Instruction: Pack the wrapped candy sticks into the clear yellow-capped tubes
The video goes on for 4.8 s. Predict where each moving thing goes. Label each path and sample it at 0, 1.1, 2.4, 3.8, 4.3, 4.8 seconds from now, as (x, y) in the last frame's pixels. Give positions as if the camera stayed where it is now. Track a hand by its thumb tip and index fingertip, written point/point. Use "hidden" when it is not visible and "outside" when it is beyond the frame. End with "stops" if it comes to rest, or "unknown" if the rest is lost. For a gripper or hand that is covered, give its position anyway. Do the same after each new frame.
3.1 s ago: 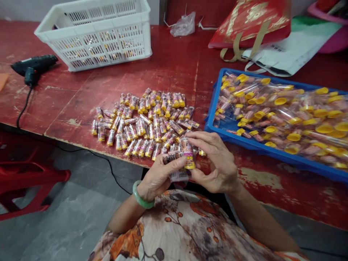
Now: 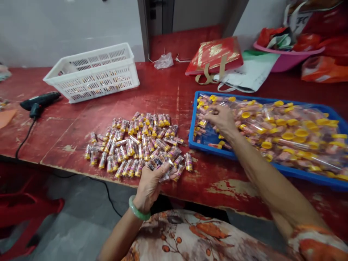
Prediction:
bunch of printed plastic label sleeves: (157, 167) (161, 171) (167, 176) (165, 179) (166, 181) (168, 182)
clear yellow-capped candy tube: hidden (192, 180) (190, 188) (177, 174) (178, 176) (179, 176)
left hand: (172, 163)/(168, 160) (173, 167)/(169, 159) (172, 166)/(172, 166) (179, 178)/(178, 173) (182, 182)/(180, 177) (181, 181)/(181, 180)

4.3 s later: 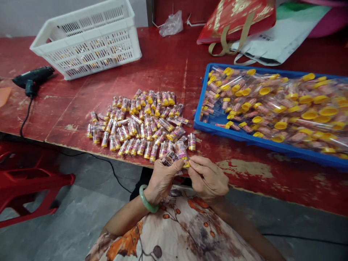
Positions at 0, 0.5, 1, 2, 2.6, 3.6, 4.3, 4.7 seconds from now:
bunch of printed plastic label sleeves: (169, 159) (171, 160) (170, 162) (169, 162) (169, 164) stops
clear yellow-capped candy tube: (182, 154) (183, 154) (182, 156) (182, 157) (182, 158) (183, 158) (185, 163) (182, 162)
left hand: (186, 159)/(184, 156) (185, 159)/(184, 159) (184, 163)/(181, 160) (182, 162)/(180, 162) (184, 166)/(182, 165) (182, 165)/(183, 163) (185, 168)/(185, 165) (183, 168)/(184, 164)
right hand: (190, 164)/(187, 164) (190, 165)/(186, 168) (188, 167)/(186, 164) (188, 168)/(187, 166) (187, 169)/(185, 168) (189, 171)/(191, 163) (191, 174)/(187, 165) (188, 174)/(184, 166)

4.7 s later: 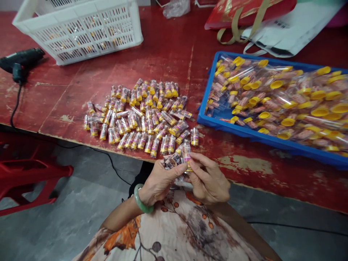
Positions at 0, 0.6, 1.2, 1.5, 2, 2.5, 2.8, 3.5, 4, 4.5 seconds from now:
bunch of printed plastic label sleeves: (172, 162) (163, 151) (152, 143) (162, 144) (175, 141) (166, 142) (163, 143) (167, 146) (167, 148) (174, 153)
clear yellow-capped candy tube: (186, 157) (173, 144) (169, 101) hidden hidden hidden hidden hidden hidden hidden
clear yellow-capped candy tube: hidden hidden hidden hidden (235, 122) (201, 157) (199, 163) (196, 160) (188, 158) (187, 154)
left hand: (188, 164)/(188, 159) (174, 153)/(177, 156) (160, 141)/(160, 139) (172, 141)/(168, 137) (186, 141)/(181, 132) (181, 142)/(173, 132) (177, 143)/(169, 132) (180, 144)/(175, 137) (186, 152)/(181, 144) (191, 158)/(187, 152)
right hand: (191, 170)/(189, 162) (173, 150)/(175, 144) (170, 98)/(175, 96) (228, 114)/(221, 112) (238, 122)/(226, 118) (205, 160)/(198, 150) (200, 166)/(195, 156) (198, 166)/(196, 153) (185, 164)/(186, 157) (196, 160)/(193, 153)

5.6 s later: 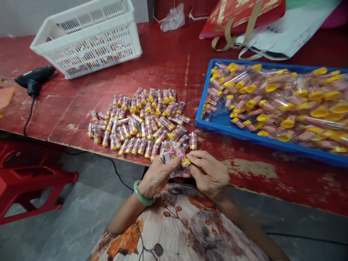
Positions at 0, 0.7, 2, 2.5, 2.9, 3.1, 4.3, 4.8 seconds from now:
bunch of printed plastic label sleeves: (170, 159) (171, 162) (157, 156) (170, 150) (175, 153) (176, 157) (167, 156) (168, 158)
clear yellow-capped candy tube: hidden hidden hidden (237, 111) (199, 152) (199, 153) (199, 166) (203, 172)
left hand: (183, 158)/(186, 154) (184, 163)/(185, 157) (163, 151)/(167, 152) (183, 151)/(181, 149) (191, 156)/(187, 152) (191, 159)/(188, 157) (178, 151)/(176, 149) (178, 154)/(174, 152)
right hand: (191, 163)/(184, 159) (185, 173)/(182, 146) (177, 116)/(177, 103) (242, 107)/(242, 107) (194, 149)/(194, 142) (189, 150)/(190, 143) (204, 168)/(207, 160) (205, 176)/(211, 170)

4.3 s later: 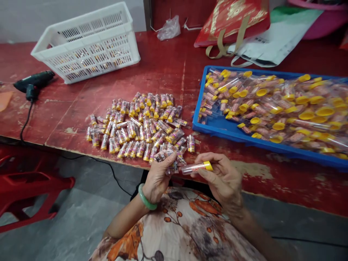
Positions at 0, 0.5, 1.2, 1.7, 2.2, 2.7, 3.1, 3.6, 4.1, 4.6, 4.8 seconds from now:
bunch of printed plastic label sleeves: (165, 159) (166, 160) (159, 157) (161, 156) (163, 157) (162, 158) (163, 159) (165, 160) (168, 166) stops
clear yellow-capped candy tube: (197, 167) (201, 173) (207, 180) (204, 172) (203, 172) (197, 177) (193, 172) (183, 165) (185, 166) stops
left hand: (176, 153)/(174, 152) (176, 156)/(173, 155) (170, 154)/(174, 157) (177, 154)/(169, 162) (176, 153)/(171, 161) (176, 155)/(172, 159) (178, 157)/(173, 162) (179, 159)/(173, 166) (186, 167)/(179, 171) stops
right hand: (201, 170)/(205, 162) (203, 177)/(208, 171) (195, 164)/(196, 164) (205, 161)/(202, 162) (202, 176)/(203, 169) (199, 180)/(200, 175) (194, 180)/(192, 178) (191, 180)/(188, 167) (193, 174)/(189, 171) stops

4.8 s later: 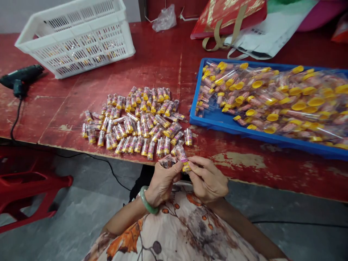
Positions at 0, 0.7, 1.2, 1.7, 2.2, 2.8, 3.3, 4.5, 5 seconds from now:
bunch of printed plastic label sleeves: (167, 161) (152, 153) (136, 130) (121, 110) (154, 142) (163, 147) (162, 148) (164, 154) (159, 153)
clear yellow-capped candy tube: (183, 159) (167, 150) (134, 115) hidden hidden hidden hidden hidden hidden
clear yellow-capped candy tube: hidden hidden hidden hidden hidden (181, 156) (188, 159) hidden (179, 159)
left hand: (184, 160)/(178, 165) (168, 151)/(164, 155) (141, 116)/(136, 119) (136, 106)/(134, 114) (168, 140)/(166, 138) (174, 148)/(172, 144) (171, 143)/(171, 143) (168, 145)/(171, 140) (165, 147)/(166, 143)
right hand: (191, 168)/(185, 164) (180, 164)/(174, 157) (199, 150)/(195, 148) (229, 98)/(224, 99) (232, 96)/(229, 92) (176, 150)/(175, 154) (187, 160)/(183, 157) unknown

